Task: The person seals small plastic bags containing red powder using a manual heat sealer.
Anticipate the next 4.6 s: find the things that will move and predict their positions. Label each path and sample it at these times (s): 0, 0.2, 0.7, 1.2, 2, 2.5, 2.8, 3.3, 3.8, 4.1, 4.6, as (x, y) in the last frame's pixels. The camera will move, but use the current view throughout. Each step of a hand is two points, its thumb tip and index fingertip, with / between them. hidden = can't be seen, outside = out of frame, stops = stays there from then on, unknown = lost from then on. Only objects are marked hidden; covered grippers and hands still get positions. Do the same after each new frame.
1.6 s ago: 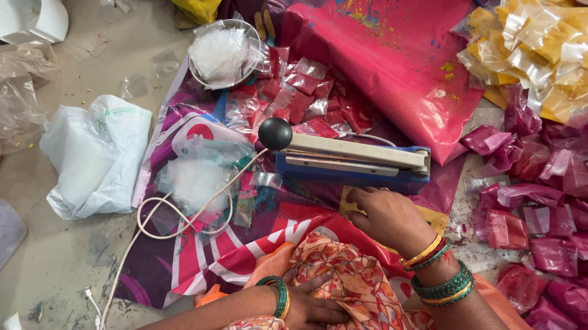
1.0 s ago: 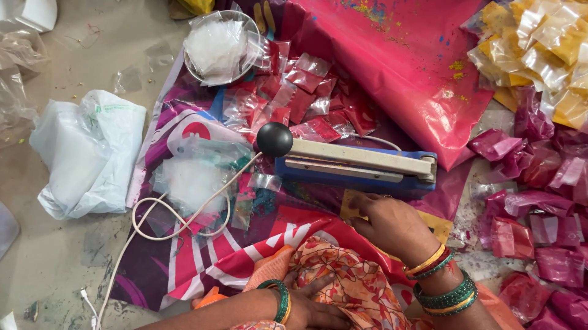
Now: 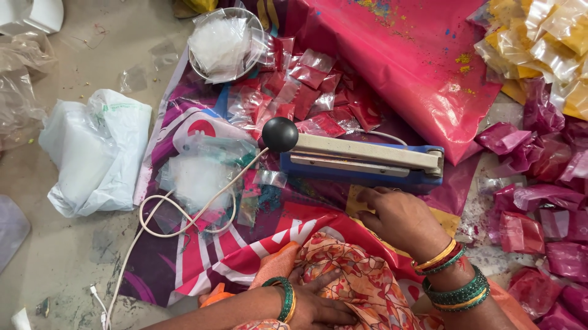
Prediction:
left hand: (306, 253)/(324, 242) (305, 250)/(326, 243) (309, 258)/(326, 245) outside/(346, 324) outside/(346, 325) outside/(347, 324) outside/(346, 325) outside/(348, 324) (332, 327)/(357, 305) (332, 322)/(353, 317) (329, 318)/(364, 308)
right hand: (358, 216)/(362, 200) (358, 215)/(363, 200) (359, 215)/(364, 200) (362, 215)/(367, 200) (361, 215)/(367, 200) (362, 216)/(366, 200) (362, 216)/(367, 199) (361, 212)/(366, 196) (366, 206)/(372, 190) stops

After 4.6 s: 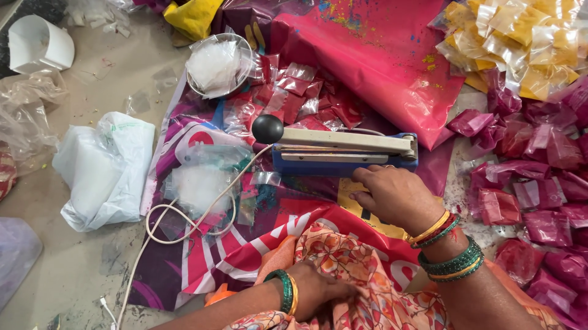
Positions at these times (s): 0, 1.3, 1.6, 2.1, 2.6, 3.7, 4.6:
left hand: (326, 309)/(359, 297) (316, 297)/(327, 288) (313, 296)/(326, 291) (318, 293)/(334, 275) (317, 288)/(324, 269) (323, 303)/(341, 265) (312, 302)/(336, 272)

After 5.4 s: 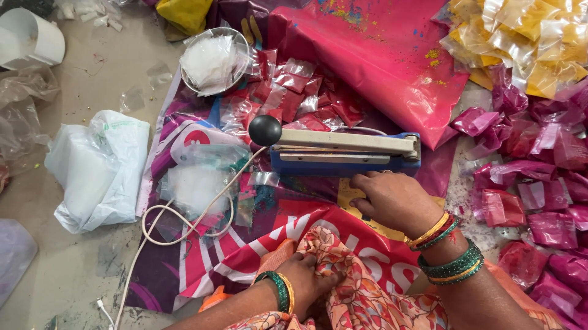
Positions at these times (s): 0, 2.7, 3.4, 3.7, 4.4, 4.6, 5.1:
small clear bag of red powder: hidden hidden (345, 213) (344, 210) (328, 190) (324, 189) (323, 192)
left hand: (310, 313)/(342, 275) (333, 225)/(327, 190) (330, 208)/(340, 207) (328, 201)/(336, 202) (311, 186)/(313, 182) (309, 185)/(310, 181) (313, 179)/(309, 181)

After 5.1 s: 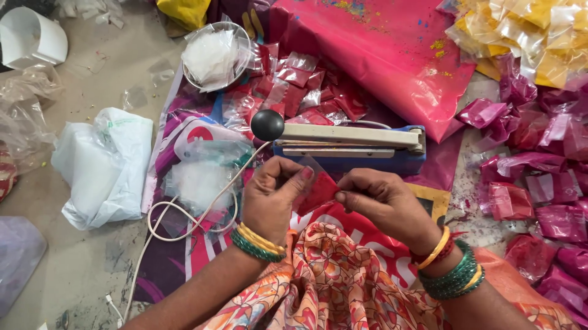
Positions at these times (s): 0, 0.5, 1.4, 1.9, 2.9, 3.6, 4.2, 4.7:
small clear bag of red powder: (317, 186) (329, 197) (344, 199) (346, 190) (318, 184) (338, 173) (346, 165) (349, 166)
blue heat sealer with black-knobbed lever: (346, 146) (346, 146) (346, 146) (346, 146) (346, 146) (340, 157) (343, 155) (346, 155)
left hand: (307, 174)/(303, 176) (326, 193)/(325, 187) (329, 195)/(326, 191) (324, 188)/(327, 185) (301, 166)/(295, 163) (305, 116)/(287, 95) (305, 130)/(289, 106) (302, 131)/(289, 108)
right hand: (341, 199)/(336, 198) (339, 193)/(336, 177) (361, 188)/(359, 188) (350, 201)/(340, 168) (330, 195)/(322, 189) (346, 178)/(341, 175) (354, 170)/(347, 166) (355, 171)/(349, 167)

